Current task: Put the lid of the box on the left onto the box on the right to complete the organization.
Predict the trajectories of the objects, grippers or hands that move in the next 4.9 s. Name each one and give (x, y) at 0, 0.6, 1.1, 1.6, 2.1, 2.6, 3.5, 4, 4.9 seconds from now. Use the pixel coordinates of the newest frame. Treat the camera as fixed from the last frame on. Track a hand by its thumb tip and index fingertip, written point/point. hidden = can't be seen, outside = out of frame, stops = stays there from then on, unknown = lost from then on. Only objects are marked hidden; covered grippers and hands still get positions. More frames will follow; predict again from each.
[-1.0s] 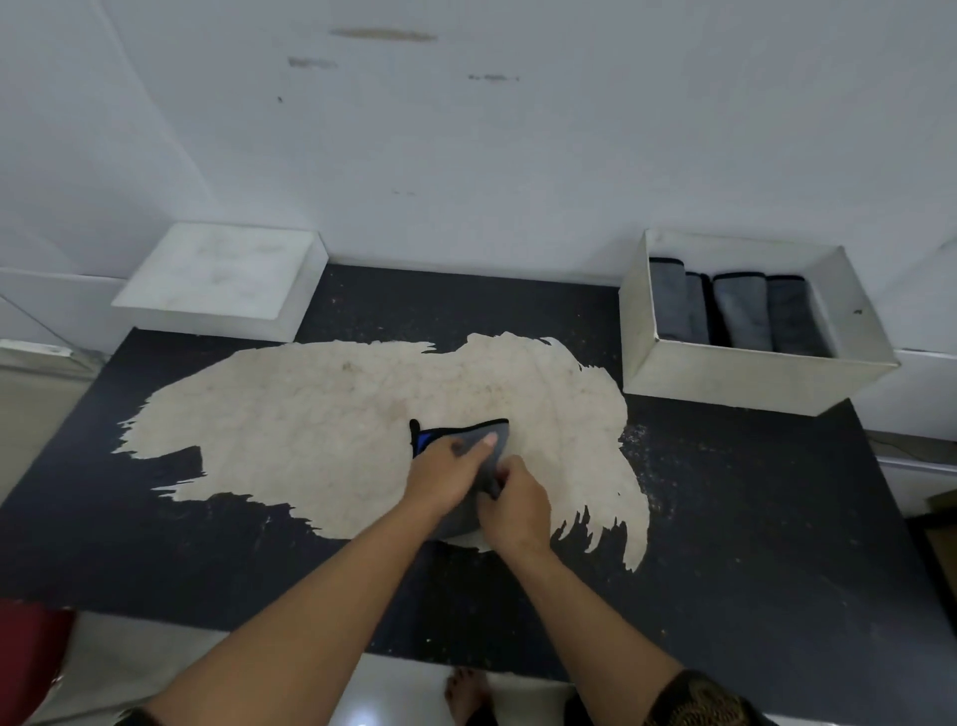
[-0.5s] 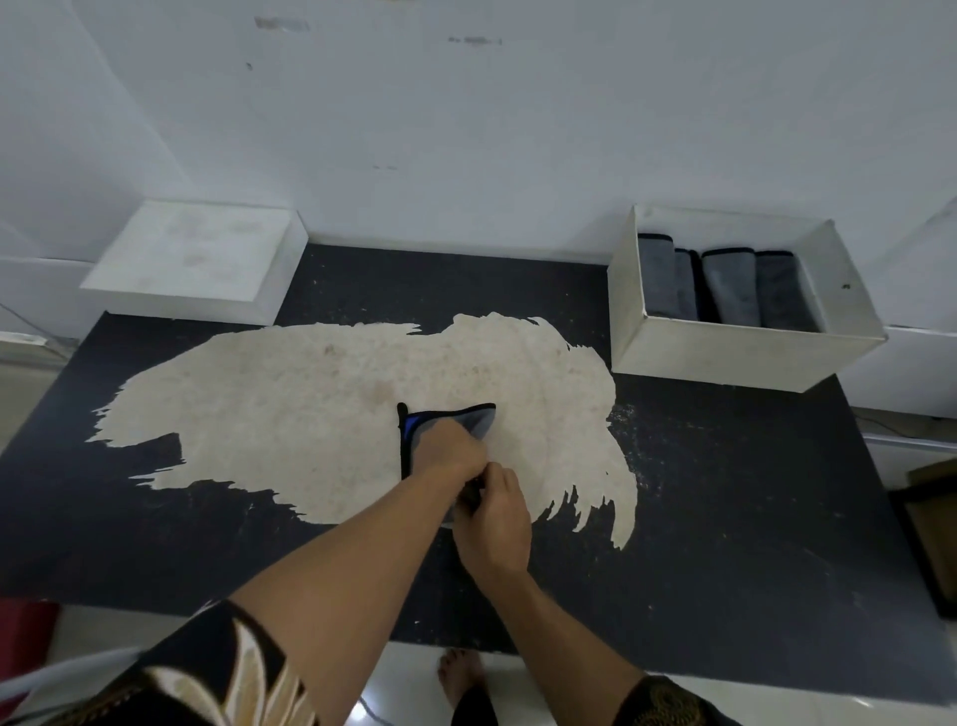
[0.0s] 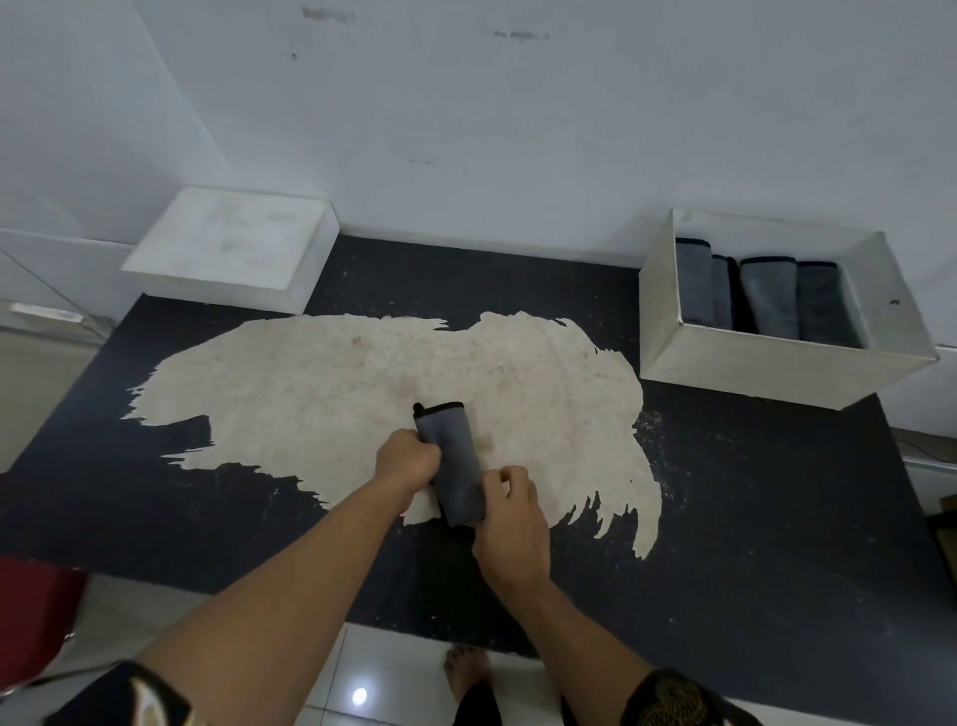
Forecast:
gray cloth with black trim: (453, 464) (449, 457) (493, 409) (753, 293) (734, 295) (740, 299) (733, 293) stops
white box lid: (232, 244) (232, 244) (232, 244) (232, 244) (232, 244) (232, 244) (232, 244) (232, 244) (240, 284)
left hand: (426, 459)/(433, 461) (431, 431)/(424, 438) (477, 374)/(475, 383) (758, 288)/(733, 254) (722, 317)/(709, 283) (678, 313)/(671, 281) (272, 297)/(255, 273) (164, 285)/(132, 269) (155, 287)/(149, 315)
right hand: (489, 521)/(482, 492) (453, 460)/(471, 449) (496, 391)/(494, 399) (761, 278)/(764, 272) (756, 283)/(763, 285) (749, 295)/(766, 259) (352, 308)/(381, 277) (260, 296)/(301, 292) (275, 275)/(314, 281)

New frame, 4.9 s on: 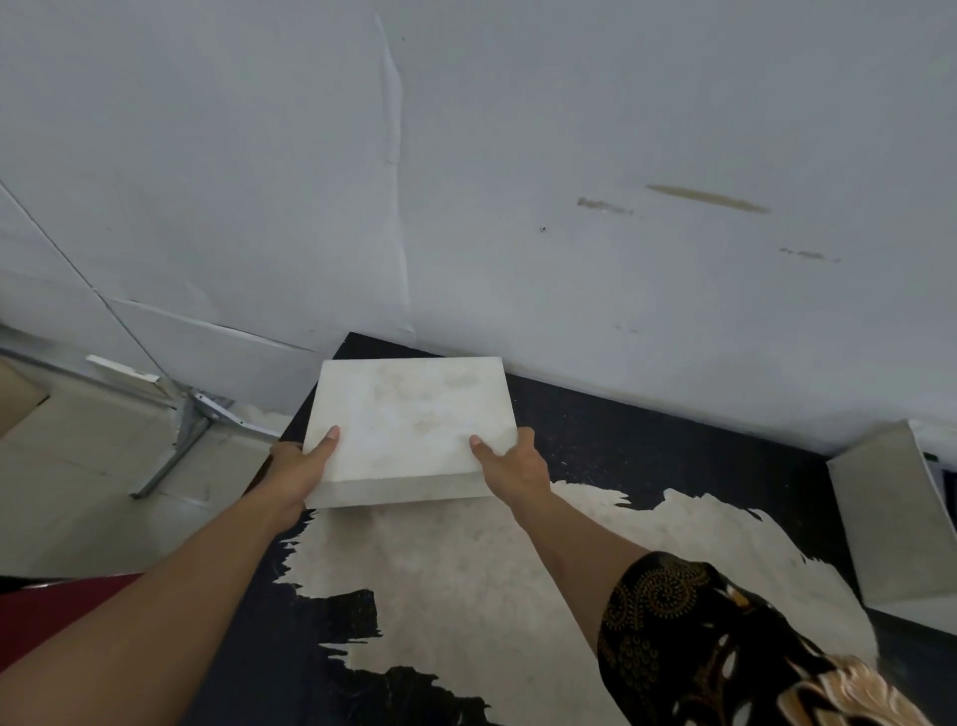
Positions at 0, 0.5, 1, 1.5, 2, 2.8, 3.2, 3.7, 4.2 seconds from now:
white box lid: (411, 422) (478, 393) (712, 451) outside outside outside outside outside outside
left hand: (336, 425)/(314, 447) (397, 402)/(387, 389) (656, 488)/(626, 450) outside/(930, 468) outside outside outside outside/(952, 489) outside/(915, 476)
right hand: (474, 435)/(505, 439) (567, 420)/(596, 408) (885, 516)/(873, 490) outside outside outside outside outside outside

